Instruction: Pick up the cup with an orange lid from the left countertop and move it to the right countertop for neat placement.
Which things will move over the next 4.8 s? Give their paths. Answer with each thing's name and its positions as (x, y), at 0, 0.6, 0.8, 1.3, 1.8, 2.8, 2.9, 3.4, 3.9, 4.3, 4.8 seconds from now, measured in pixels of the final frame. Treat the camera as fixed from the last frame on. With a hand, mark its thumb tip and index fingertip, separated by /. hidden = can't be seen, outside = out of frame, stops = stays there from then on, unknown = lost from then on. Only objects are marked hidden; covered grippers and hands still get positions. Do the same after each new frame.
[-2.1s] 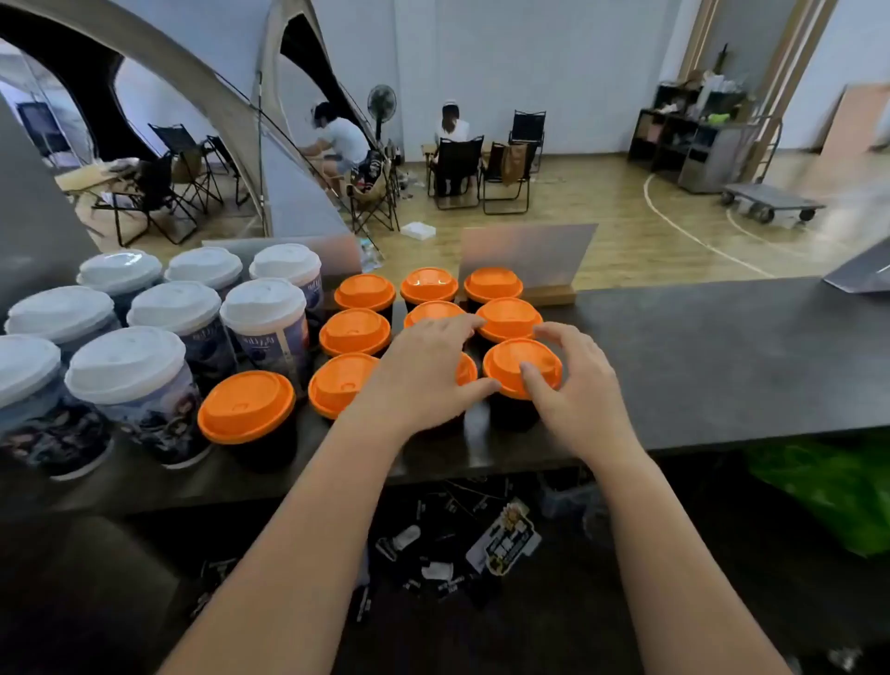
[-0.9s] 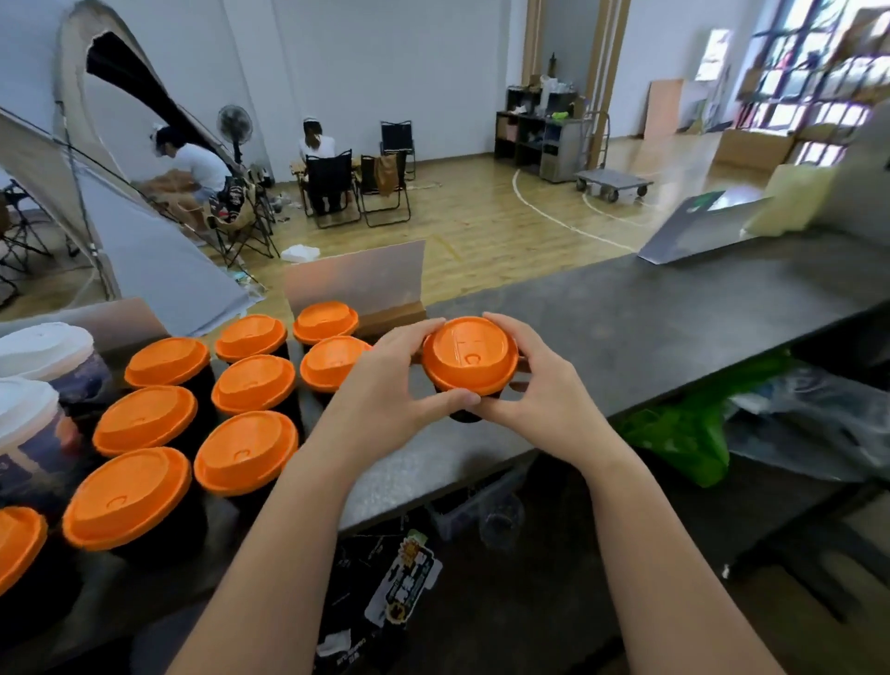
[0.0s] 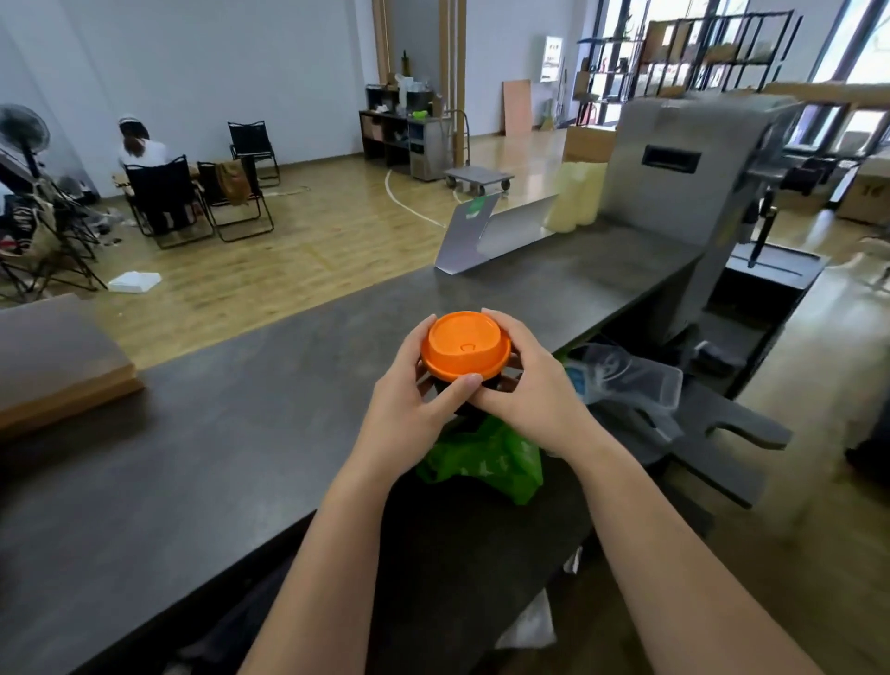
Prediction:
black cup with orange lid: (466, 359) (535, 274) (543, 264) (591, 246) (619, 240) stops
left hand: (481, 377)/(438, 311) (555, 281)/(516, 249) (561, 269)/(526, 241) (573, 239)/(566, 228) (596, 231)/(595, 223) (596, 230)/(586, 226) (591, 229)/(587, 229) (597, 234)/(592, 228) (591, 232)/(593, 230) (599, 230)/(585, 224) (600, 235)/(597, 225)
right hand: (456, 388)/(480, 310) (528, 297)/(540, 244) (537, 283)/(546, 235) (589, 262)/(583, 220) (625, 236)/(609, 218) stops

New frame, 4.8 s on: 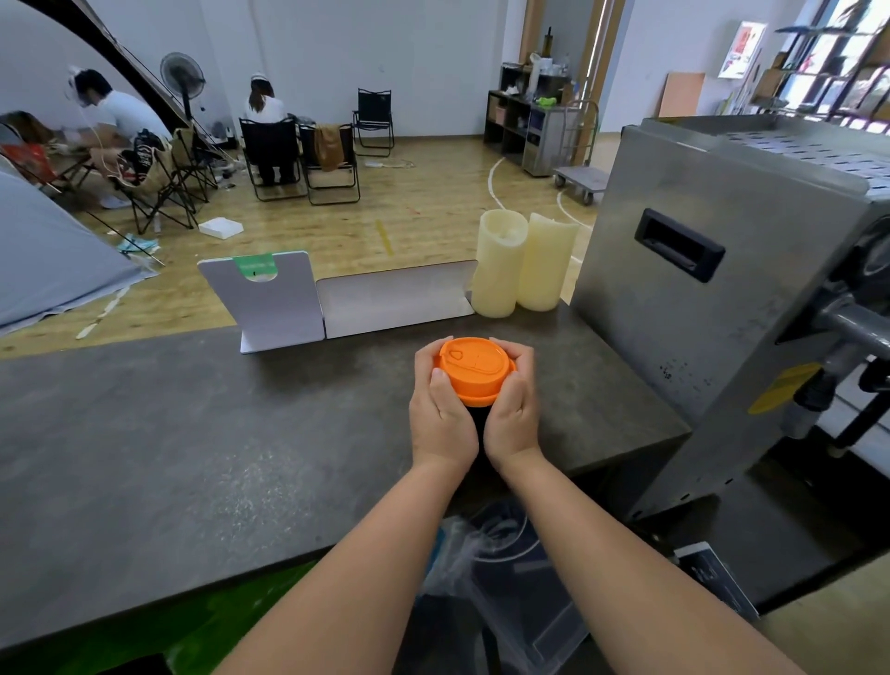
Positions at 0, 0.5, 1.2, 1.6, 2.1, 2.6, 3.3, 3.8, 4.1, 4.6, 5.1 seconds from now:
black cup with orange lid: (474, 383) (471, 387) (474, 388) (479, 390) (483, 393) (482, 390) (500, 394) (552, 352) (561, 318) (575, 306) (578, 304)
left hand: (437, 367)/(452, 343) (421, 347)/(446, 353) (440, 369)/(450, 344) (436, 370)/(435, 343) (434, 364)/(451, 354) (444, 373)/(454, 347) (469, 407)/(457, 368) (556, 377)/(511, 323) (561, 342)/(529, 298) (569, 331)/(554, 293) (565, 330)/(553, 289)
right hand: (506, 367)/(493, 346) (512, 363)/(500, 354) (507, 369)/(488, 344) (513, 366)/(494, 346) (520, 369)/(503, 340) (510, 372)/(496, 350) (545, 369)/(524, 356) (587, 344)/(585, 332) (599, 316)/(594, 311) (617, 314)/(607, 305) (620, 319)/(612, 305)

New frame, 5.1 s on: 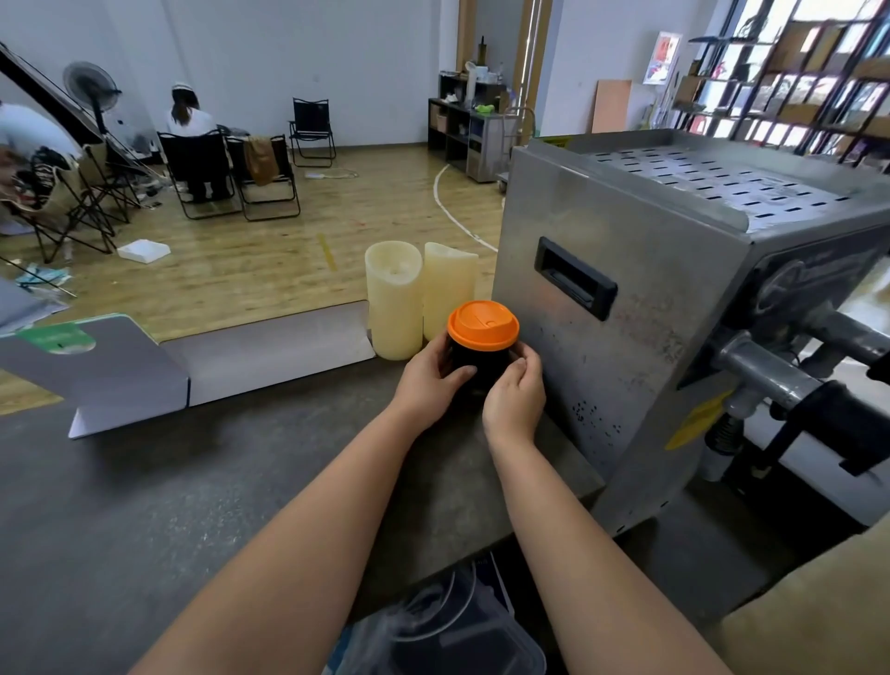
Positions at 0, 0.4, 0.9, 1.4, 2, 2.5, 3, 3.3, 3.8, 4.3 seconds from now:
left hand: (471, 372)/(457, 325) (418, 372)/(426, 356) (60, 472)/(99, 451) unknown
right hand: (526, 358)/(520, 340) (528, 363)/(527, 349) (271, 445)/(242, 430) outside unknown

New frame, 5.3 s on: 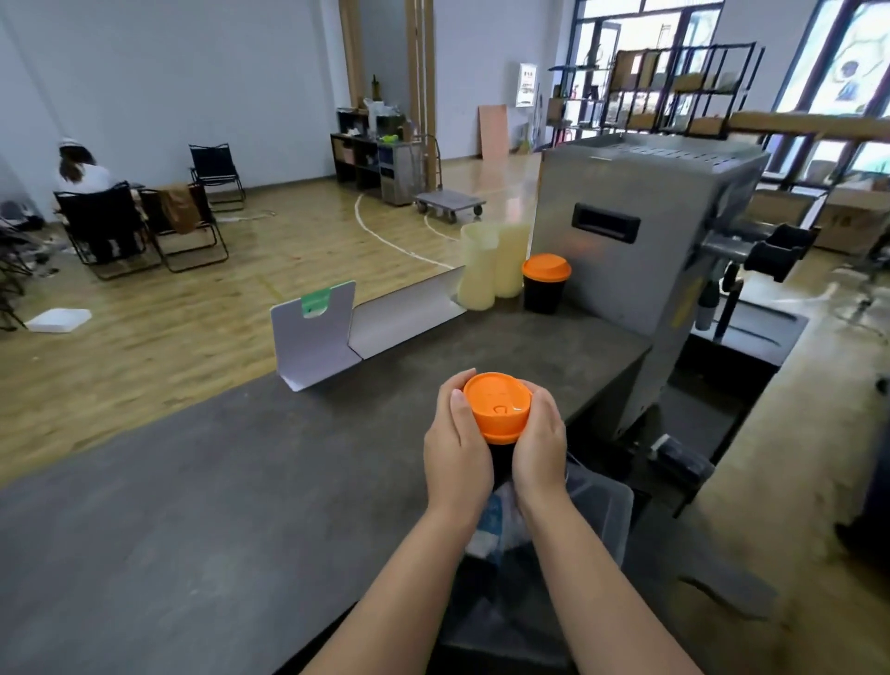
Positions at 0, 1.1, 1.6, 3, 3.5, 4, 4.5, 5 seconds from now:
black cup with orange lid: (496, 420) (601, 304) (606, 300) (599, 300) (596, 299) (595, 301) (597, 305) (607, 305)
left hand: (455, 391)/(478, 373) (557, 298)/(561, 289) (556, 300)/(558, 294) (551, 305)/(543, 292) (547, 308)/(540, 294) (552, 306)/(539, 291) (552, 308)/(542, 297) (560, 309)/(545, 301)
right hand: (533, 387)/(511, 380) (604, 295)/(584, 290) (601, 296)/(590, 292) (605, 295)/(583, 287) (601, 297)/(579, 287) (598, 297)/(582, 291) (607, 292)/(597, 297) (615, 292)/(603, 301)

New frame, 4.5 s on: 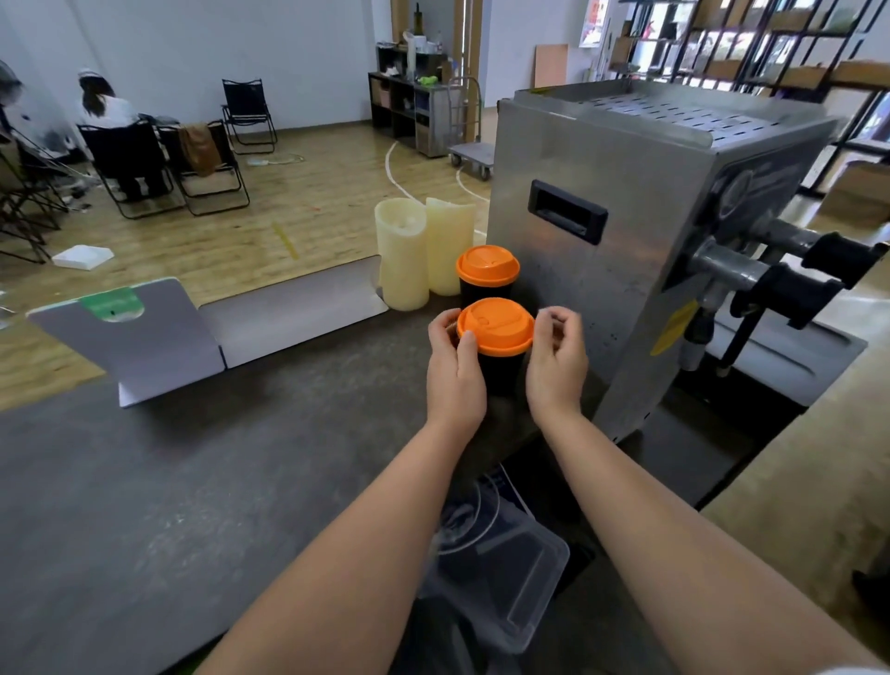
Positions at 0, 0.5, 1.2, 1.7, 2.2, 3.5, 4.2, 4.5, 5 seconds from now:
black cup with orange lid: (496, 344) (510, 346) (541, 311) (544, 304) (545, 305) (505, 371) hidden hidden hidden
left hand: (463, 330)/(460, 310) (471, 333)/(463, 316) (534, 347)/(501, 303) (533, 345)/(502, 302) (532, 344)/(501, 304) outside unknown
right hand: (544, 313)/(533, 318) (556, 315)/(543, 324) (582, 299)/(560, 300) (582, 303)/(559, 297) (583, 303)/(566, 297) (257, 450)/(211, 448) unknown

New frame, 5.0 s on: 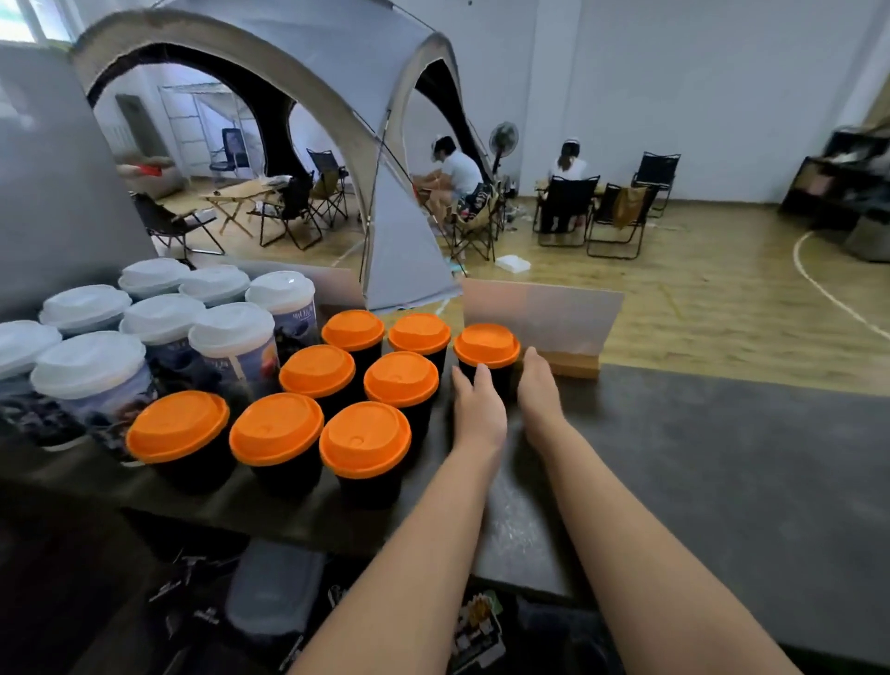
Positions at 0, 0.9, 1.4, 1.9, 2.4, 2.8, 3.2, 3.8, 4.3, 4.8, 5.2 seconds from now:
black cup with orange lid: (488, 359) (582, 435) (577, 434) (582, 436) (583, 432) (584, 433) (582, 436) (580, 440) (577, 439) stops
left hand: (479, 363)/(451, 358) (544, 396)/(566, 383) (540, 404)/(556, 389) (573, 406)/(560, 387) (592, 416)/(561, 383) (591, 417)/(565, 388) (589, 414)/(568, 389) (567, 408)/(566, 392) (583, 397)/(563, 387) (583, 397)/(567, 383) (551, 408)/(556, 389)
right hand: (531, 348)/(520, 351) (629, 413)/(607, 391) (621, 417)/(596, 393) (616, 412)/(602, 391) (593, 417)/(600, 391) (599, 417)/(601, 391) (593, 419)/(598, 391) (611, 423)/(592, 399) (611, 418)/(596, 395) stops

